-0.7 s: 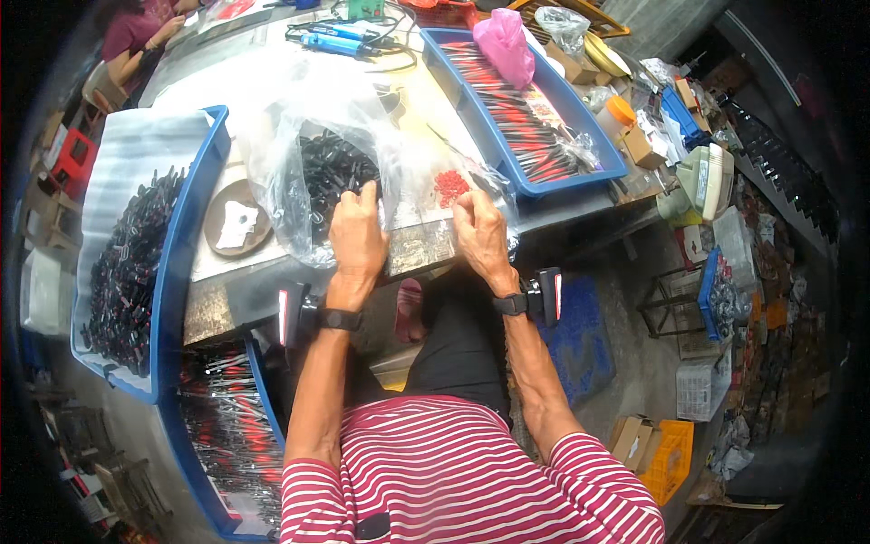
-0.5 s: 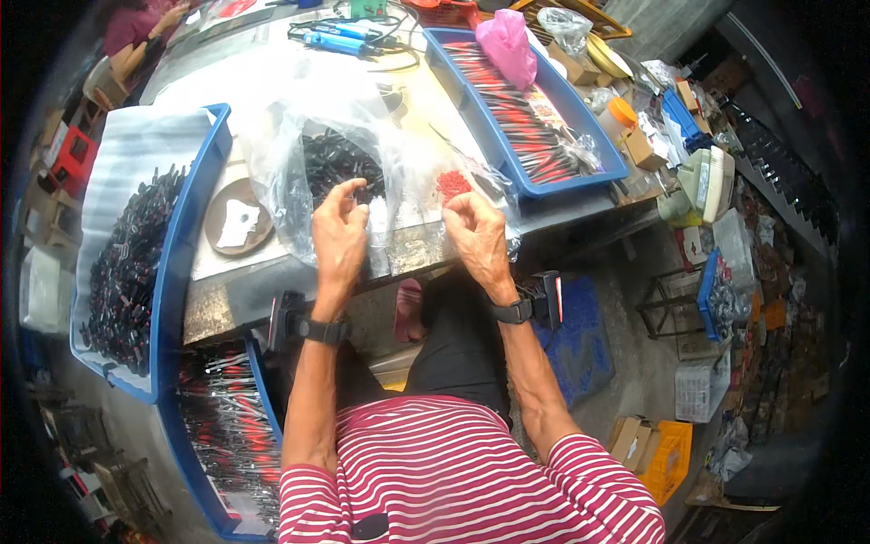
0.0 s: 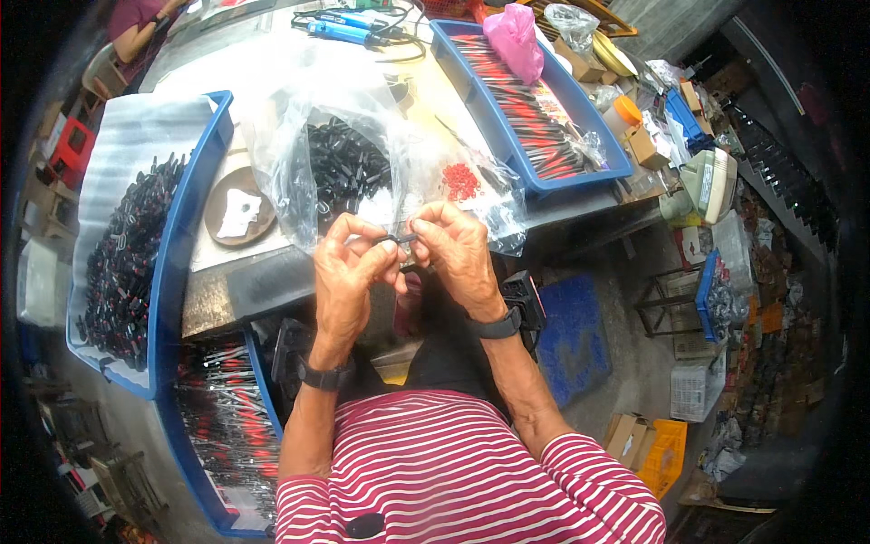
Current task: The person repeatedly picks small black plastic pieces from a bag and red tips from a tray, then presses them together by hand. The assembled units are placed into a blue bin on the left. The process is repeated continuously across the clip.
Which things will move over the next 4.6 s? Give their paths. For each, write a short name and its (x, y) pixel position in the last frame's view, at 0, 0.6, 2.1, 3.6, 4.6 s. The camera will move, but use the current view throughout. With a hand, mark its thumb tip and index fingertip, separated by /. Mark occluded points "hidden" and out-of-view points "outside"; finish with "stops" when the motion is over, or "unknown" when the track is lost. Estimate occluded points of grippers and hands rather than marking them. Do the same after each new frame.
small black plastic piece: (398, 239) (398, 244) (402, 258) (394, 261) (400, 276)
left hand: (391, 243)/(380, 235) (388, 249)/(382, 242) (399, 271)/(405, 242) (387, 271)/(391, 247) (385, 286)/(380, 277)
right hand: (417, 223)/(412, 226) (418, 235)/(408, 233) (417, 250)/(417, 235) (402, 260)/(405, 250) (417, 277)/(416, 268)

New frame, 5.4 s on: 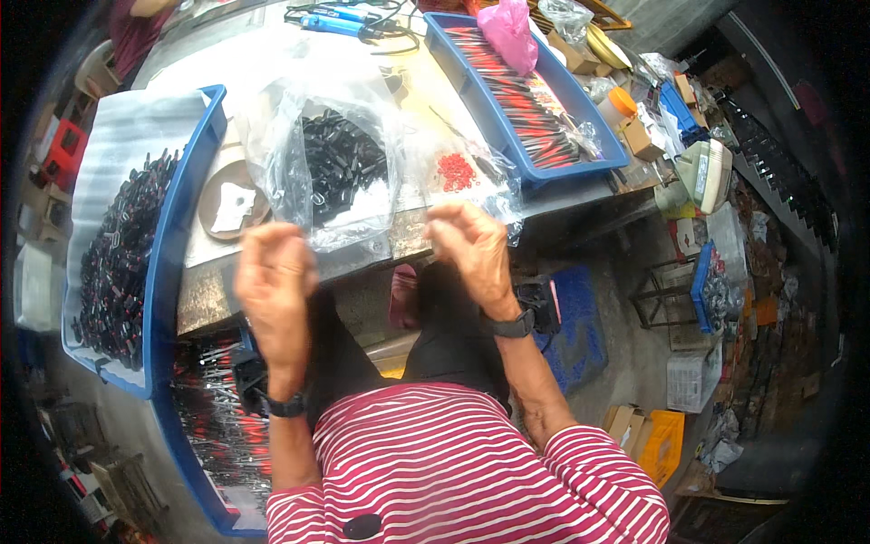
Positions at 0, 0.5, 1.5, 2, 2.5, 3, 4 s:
small black plastic piece: hidden hidden hidden hidden (358, 175) (396, 214) (407, 234)
left hand: (297, 239)/(296, 232) (99, 229)/(89, 236) (371, 179)/(377, 166) (374, 194)/(377, 180) (363, 186)/(355, 167) (379, 214)/(367, 207) (403, 251)/(405, 227)
right hand: (437, 226)/(430, 218) (457, 189)/(455, 185) (456, 190)/(455, 187) (456, 193)/(454, 190) (444, 199)/(444, 197) (419, 215)/(416, 212) (419, 232)/(415, 223)

